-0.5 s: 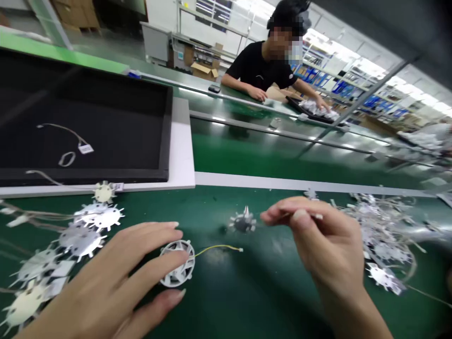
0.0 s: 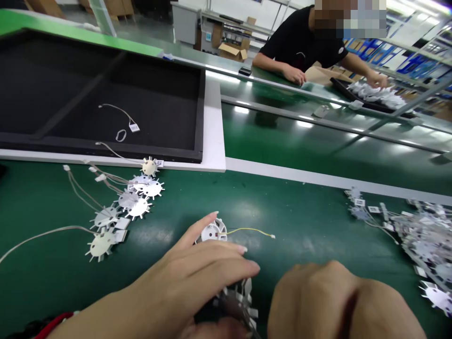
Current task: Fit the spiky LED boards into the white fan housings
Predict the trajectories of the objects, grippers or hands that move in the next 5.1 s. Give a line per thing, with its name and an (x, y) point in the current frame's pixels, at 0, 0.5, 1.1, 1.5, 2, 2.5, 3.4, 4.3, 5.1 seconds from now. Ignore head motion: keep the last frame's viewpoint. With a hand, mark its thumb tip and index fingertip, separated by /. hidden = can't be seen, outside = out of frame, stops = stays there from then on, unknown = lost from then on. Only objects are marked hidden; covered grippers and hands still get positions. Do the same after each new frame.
spiky LED board with wire and QR tag: (237, 303) (204, 249) (216, 272) (225, 290) (217, 273) (233, 260) (229, 257) (234, 259) (234, 263)
left hand: (245, 321)/(258, 278) (203, 238)/(223, 223) (202, 273)/(244, 270) (204, 265)/(245, 265) (194, 255)/(225, 263) (219, 272)/(235, 240) (216, 269)/(235, 241) (224, 274)/(241, 249) (230, 286)/(244, 244)

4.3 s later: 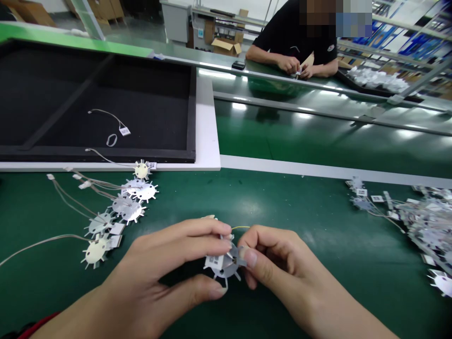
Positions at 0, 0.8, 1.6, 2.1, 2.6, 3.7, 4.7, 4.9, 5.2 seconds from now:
white round fan housing with yellow wire: (210, 236) (210, 236) (210, 236) (210, 236) (210, 236) (205, 240) stops
spiky LED board with wire and QR tag: (225, 261) (221, 267) (216, 260) (210, 270) (214, 262) (228, 225) (209, 245) (208, 239) (208, 239)
left hand: (216, 276)/(231, 251) (219, 290)/(231, 246) (221, 292)/(231, 222) (208, 261)/(221, 266) (222, 263)/(224, 258) (207, 252)/(219, 222) (212, 261)/(221, 232) (205, 251)/(215, 229) (207, 253)/(213, 230)
right hand: (227, 241)/(242, 277) (228, 260)/(235, 284) (215, 269)/(217, 291) (224, 262)/(232, 288) (217, 279)/(220, 290) (226, 225)/(233, 245) (217, 239)/(223, 259) (220, 235)/(225, 249) (220, 235)/(224, 250)

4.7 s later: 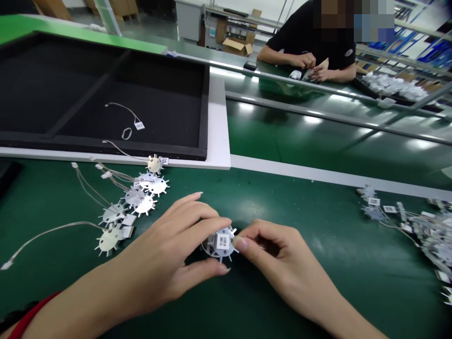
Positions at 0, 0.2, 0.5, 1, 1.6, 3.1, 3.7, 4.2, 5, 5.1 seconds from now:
white round fan housing with yellow wire: (217, 242) (216, 239) (216, 239) (216, 238) (216, 238) (223, 248) (258, 187) (261, 186) stops
spiky LED board with wire and QR tag: (222, 242) (220, 236) (220, 236) (220, 235) (219, 237) (223, 240) (261, 182) stops
spiky LED board with wire and QR tag: (155, 164) (155, 164) (155, 164) (155, 164) (155, 164) (155, 164) (153, 165) (152, 165) (235, 249) (235, 249)
left hand: (222, 258)/(232, 230) (216, 248)/(226, 227) (217, 250)/(223, 227) (216, 254)/(219, 228) (214, 252)/(224, 228) (225, 275)/(229, 210) (161, 174)/(164, 173) (158, 167)/(159, 154) (229, 240)/(232, 225) (230, 237)/(230, 228)
right hand: (229, 237)/(234, 257) (231, 233)/(235, 248) (231, 233)/(234, 248) (232, 233)/(234, 246) (231, 237)/(234, 251) (236, 263)/(231, 242) (264, 200)/(269, 192) (262, 210)/(261, 210) (241, 253)/(230, 232) (235, 254)/(227, 245)

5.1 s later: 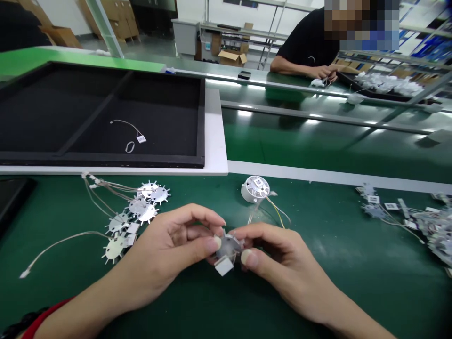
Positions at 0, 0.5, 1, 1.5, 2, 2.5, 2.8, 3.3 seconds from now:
spiky LED board with wire and QR tag: (228, 249) (224, 243) (224, 242) (225, 241) (216, 242) (224, 243) (223, 246) (225, 251)
left hand: (225, 238)/(224, 230) (232, 263)/(236, 230) (225, 238)/(218, 241) (222, 236)/(211, 254) (225, 217)/(215, 242) (226, 222)/(219, 248) (230, 233)/(221, 239) (236, 246)/(219, 237)
right hand: (231, 254)/(223, 246) (238, 239)/(220, 243) (237, 251)/(231, 243) (235, 251)/(235, 251) (234, 246)/(230, 247) (238, 241)/(233, 256) (229, 234)/(236, 258) (232, 233)/(241, 268)

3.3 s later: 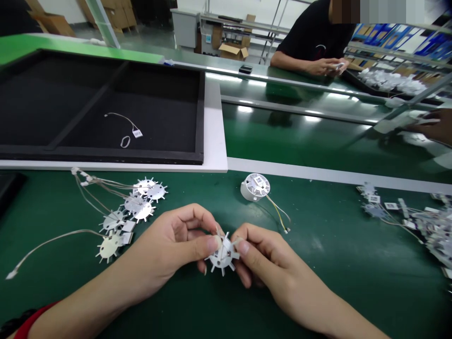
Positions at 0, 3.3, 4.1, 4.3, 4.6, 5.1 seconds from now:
spiky LED board with wire and QR tag: (223, 253) (410, 124) (360, 108) (305, 208) (205, 336) (225, 301)
white round fan housing with yellow wire: hidden (376, 145) (336, 124) (253, 192) (239, 210) (219, 235)
right hand: (232, 234)/(240, 270) (406, 115)/(402, 119) (364, 99)/(359, 115) (317, 188)/(306, 200) outside (230, 298)/(226, 306)

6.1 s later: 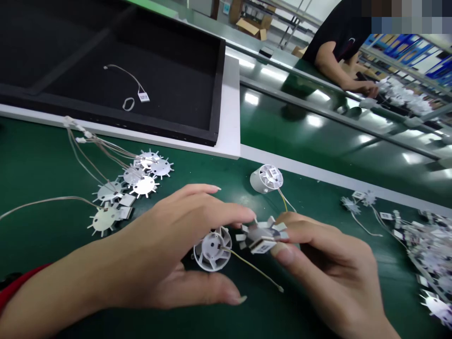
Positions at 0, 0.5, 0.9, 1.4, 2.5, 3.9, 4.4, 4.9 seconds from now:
spiky LED board with wire and QR tag: (261, 234) (216, 195) (232, 225) (231, 225) (237, 229) (220, 249) stops
left hand: (246, 295)/(251, 227) (226, 202)/(227, 199) (237, 234)/(241, 232) (236, 230)/(243, 229) (240, 226)/(248, 210) (212, 268)/(222, 242) (204, 264)/(220, 242) (208, 268)/(224, 244)
right hand: (261, 240)/(266, 255) (257, 259)/(254, 257) (257, 265)/(232, 251) (228, 248)/(239, 271) (311, 233)/(328, 186) (243, 253)/(234, 260) (240, 256)/(231, 257) (240, 256)/(229, 259)

